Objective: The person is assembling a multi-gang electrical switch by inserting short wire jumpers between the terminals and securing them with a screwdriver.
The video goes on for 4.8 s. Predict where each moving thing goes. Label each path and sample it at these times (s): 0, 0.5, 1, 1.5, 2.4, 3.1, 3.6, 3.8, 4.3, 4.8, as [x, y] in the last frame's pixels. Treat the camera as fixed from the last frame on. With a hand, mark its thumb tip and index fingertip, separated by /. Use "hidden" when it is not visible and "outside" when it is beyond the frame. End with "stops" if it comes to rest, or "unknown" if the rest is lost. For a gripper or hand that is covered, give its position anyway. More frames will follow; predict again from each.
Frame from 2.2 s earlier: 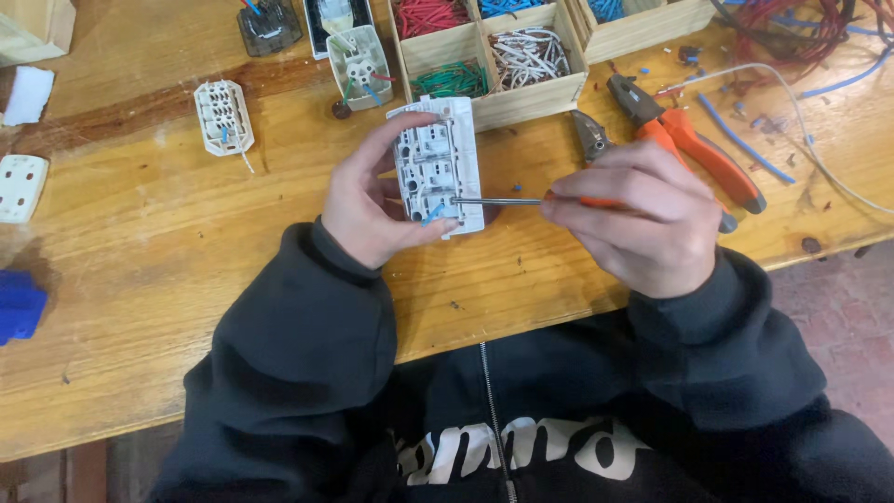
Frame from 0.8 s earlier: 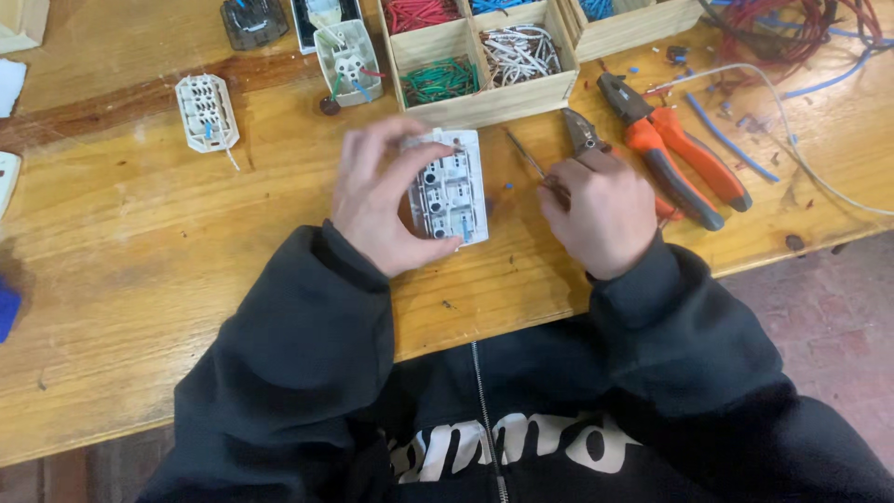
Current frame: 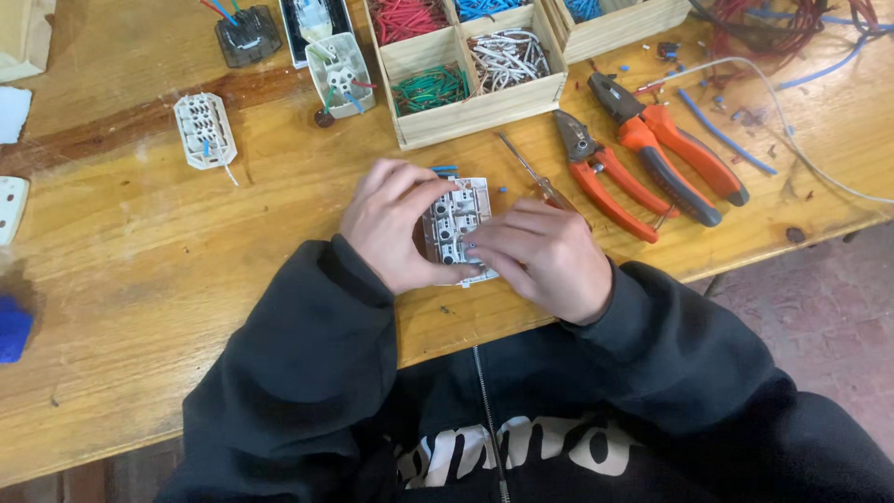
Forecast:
short blue jumper wire: [480, 232] [498, 229] [501, 217] [490, 227] [489, 229] [491, 219] [484, 219] [467, 206] [431, 185] [438, 183]
short white jumper wire: [453, 228] [454, 240] hidden hidden hidden hidden [448, 246] stops
left hand: [473, 271]/[455, 192] [470, 286]/[453, 202] [473, 245]/[471, 213] [463, 233]/[472, 238] [457, 234]/[467, 247] [464, 232]/[471, 225] [456, 220]/[466, 224] [439, 195]/[441, 198] [408, 175]/[410, 181] [403, 197]/[402, 190]
right hand: [473, 243]/[470, 244] [482, 244]/[484, 240] [494, 225]/[496, 227] [489, 231]/[489, 226] [479, 236]/[479, 230] [487, 226]/[485, 217] [483, 226]/[481, 218] [497, 198]/[485, 200] [461, 175]/[460, 183] [460, 172]/[461, 176]

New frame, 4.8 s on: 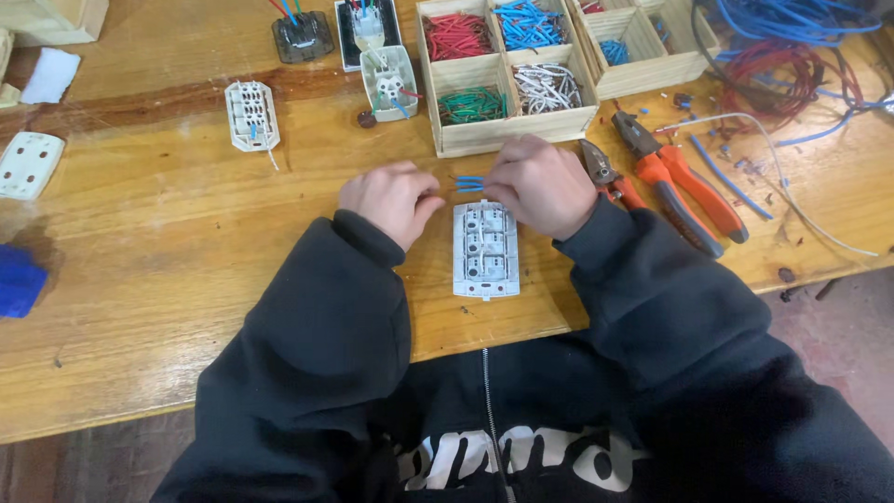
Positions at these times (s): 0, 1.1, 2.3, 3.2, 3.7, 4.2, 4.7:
white multi-gang switch: [485, 249] [489, 251] [496, 232] [475, 184] [475, 186] [464, 182] [463, 183]
orange-handled screwdriver: hidden [565, 195] [589, 205] [572, 215] [562, 207] [552, 196] [553, 197]
short white jumper wire: [479, 243] [482, 241] [489, 224] [474, 188] [472, 188] [459, 184] [456, 185]
left hand: [433, 201]/[432, 194] [495, 288]/[468, 203] [507, 275]/[500, 200] [492, 227]/[481, 142] [493, 227]/[485, 155] [484, 225]/[470, 150] [486, 225]/[472, 150]
right hand: [489, 183]/[489, 187] [564, 205]/[566, 195] [594, 217]/[583, 199] [569, 225]/[553, 208] [565, 212]/[542, 197] [546, 203]/[549, 190] [542, 205]/[552, 190]

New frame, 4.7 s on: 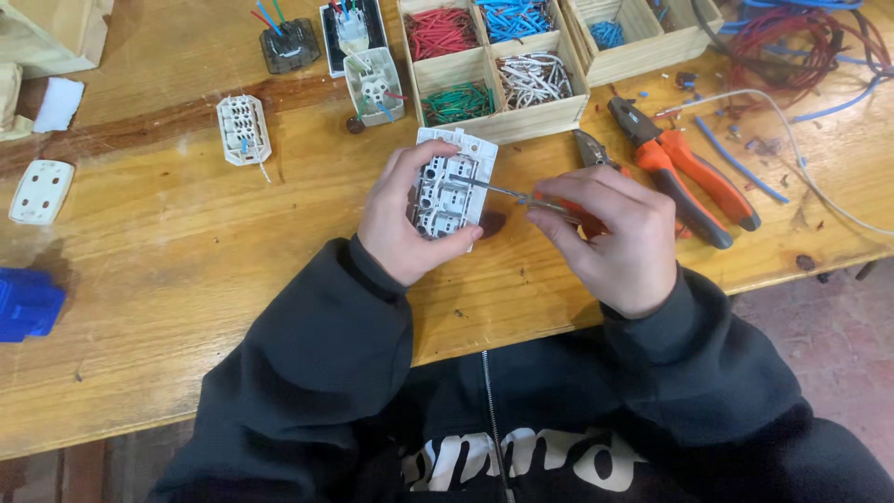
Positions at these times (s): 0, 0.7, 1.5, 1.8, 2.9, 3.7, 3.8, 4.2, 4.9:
white multi-gang switch: [451, 187] [449, 184] [451, 184] [453, 185] [442, 172] [442, 179] [443, 179] [439, 178] [431, 168]
orange-handled screwdriver: [534, 201] [534, 210] [539, 205] [542, 206] [525, 224] [515, 227] [514, 226] [511, 226] [513, 208]
short white jumper wire: [439, 191] [436, 191] [439, 191] [440, 192] [430, 183] [430, 187] [428, 187] [424, 186] [422, 179]
left hand: [476, 229]/[456, 154] [474, 226]/[454, 151] [479, 229]/[453, 146] [480, 228]/[454, 146] [471, 216]/[438, 135] [470, 218]/[443, 149] [469, 216]/[440, 148] [464, 216]/[436, 144] [462, 203]/[428, 130]
right hand: [529, 207]/[538, 191] [531, 210]/[530, 193] [532, 207]/[532, 197] [529, 213]/[533, 190] [534, 214]/[522, 227] [518, 213]/[521, 258] [515, 215]/[511, 245] [508, 224]/[501, 216] [521, 210]/[500, 196]

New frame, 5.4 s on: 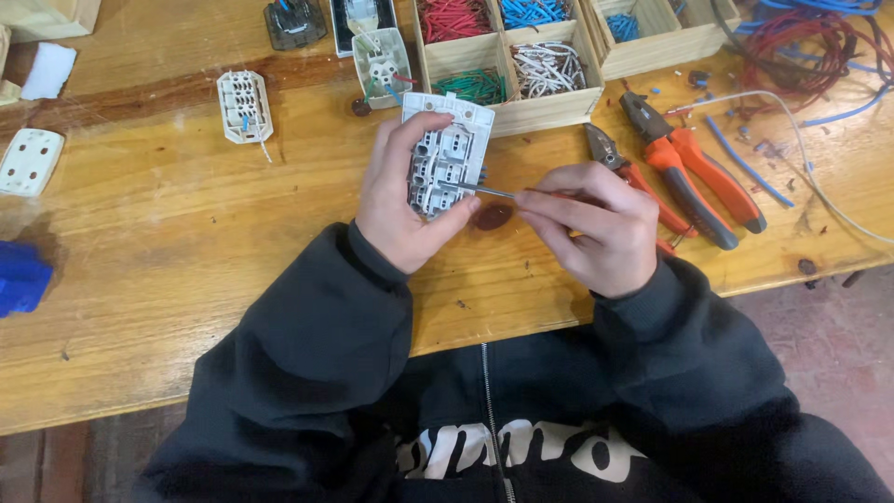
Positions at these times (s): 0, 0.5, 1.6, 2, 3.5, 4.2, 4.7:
right hand: [522, 200]/[516, 199] [522, 204]/[525, 199] [533, 203]/[528, 195] [541, 197]/[526, 204] [528, 204]/[533, 185] [549, 193]/[530, 198] [526, 203]/[531, 189]

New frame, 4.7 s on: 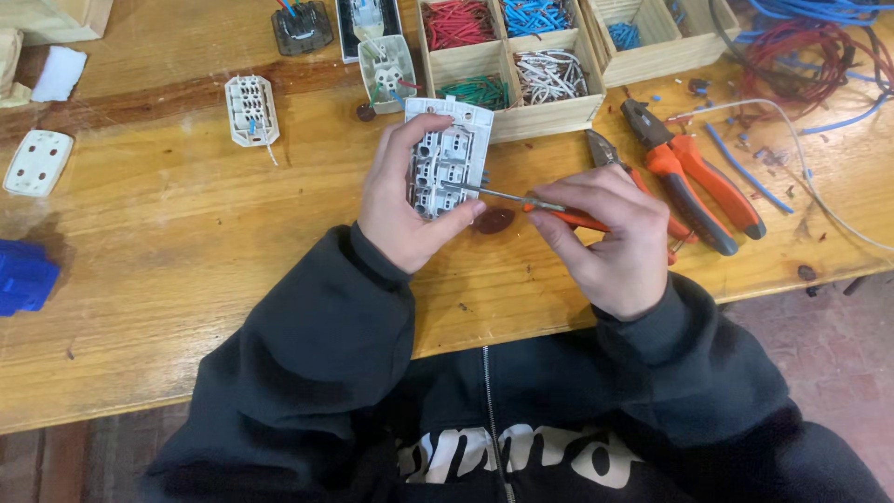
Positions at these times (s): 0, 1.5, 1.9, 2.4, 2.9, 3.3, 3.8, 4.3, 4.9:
white multi-gang switch: [447, 159] [484, 202] [498, 235] [499, 243] [503, 245] [498, 251] stops
orange-handled screwdriver: [532, 203] [570, 192] [579, 175] stops
short white jumper wire: [434, 169] [473, 203] [493, 231] [501, 233] [524, 207] [517, 210] [512, 218] [520, 211] [514, 224]
left hand: [482, 203]/[444, 120] [479, 245]/[474, 176] [482, 270]/[505, 206] [485, 274]/[508, 216] [492, 274]/[505, 216] [504, 225]/[501, 212] [496, 224]/[496, 232] [498, 223]/[498, 215] [497, 217]/[497, 224]
right hand: [528, 206]/[532, 192] [578, 207]/[591, 204] [540, 208]/[543, 192] [515, 221]/[511, 227] [530, 214]/[527, 206] [521, 218]/[519, 208] [516, 216]/[507, 216] [526, 214]/[521, 212] [517, 227]/[511, 237]

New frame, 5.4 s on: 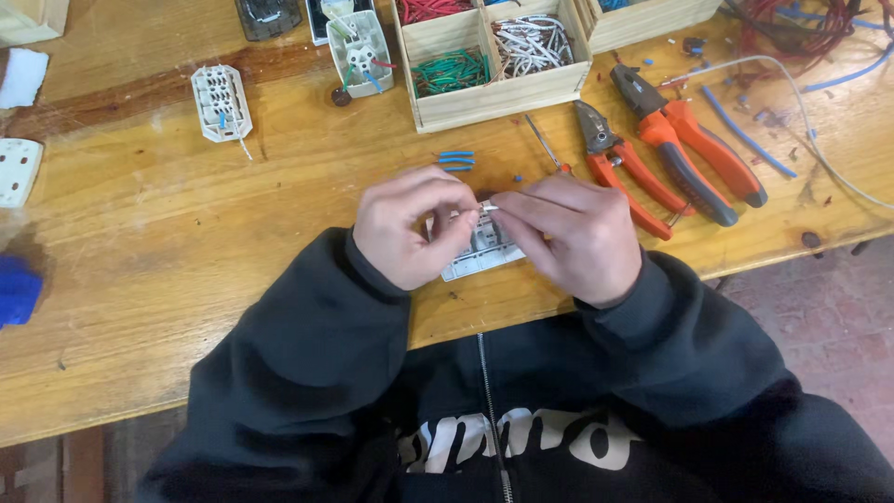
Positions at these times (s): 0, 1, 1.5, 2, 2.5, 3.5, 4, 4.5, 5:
white multi-gang switch: [483, 240] [483, 240] [483, 240] [483, 240] [488, 262] [468, 166] stops
orange-handled screwdriver: [563, 168] [563, 168] [563, 168] [561, 171] [559, 173] [566, 205] [560, 215] [559, 216] [564, 207]
short white jumper wire: [487, 207] [493, 202] [498, 158] [484, 131] [488, 132] hidden hidden hidden hidden
left hand: [475, 205]/[476, 214] [480, 204]/[480, 208] [458, 174]/[460, 178] [445, 187]/[437, 189] [490, 258]/[477, 198] [479, 222]/[461, 135] [478, 211]/[456, 125] [476, 209]/[458, 126] [475, 217]/[453, 125]
right hand: [500, 203]/[492, 208] [504, 195]/[493, 197] [521, 158]/[512, 154] [505, 132]/[503, 128] [565, 186]/[567, 170] [576, 209]/[568, 199] [564, 215]/[565, 224] [561, 212]/[563, 236] [553, 224]/[547, 198]

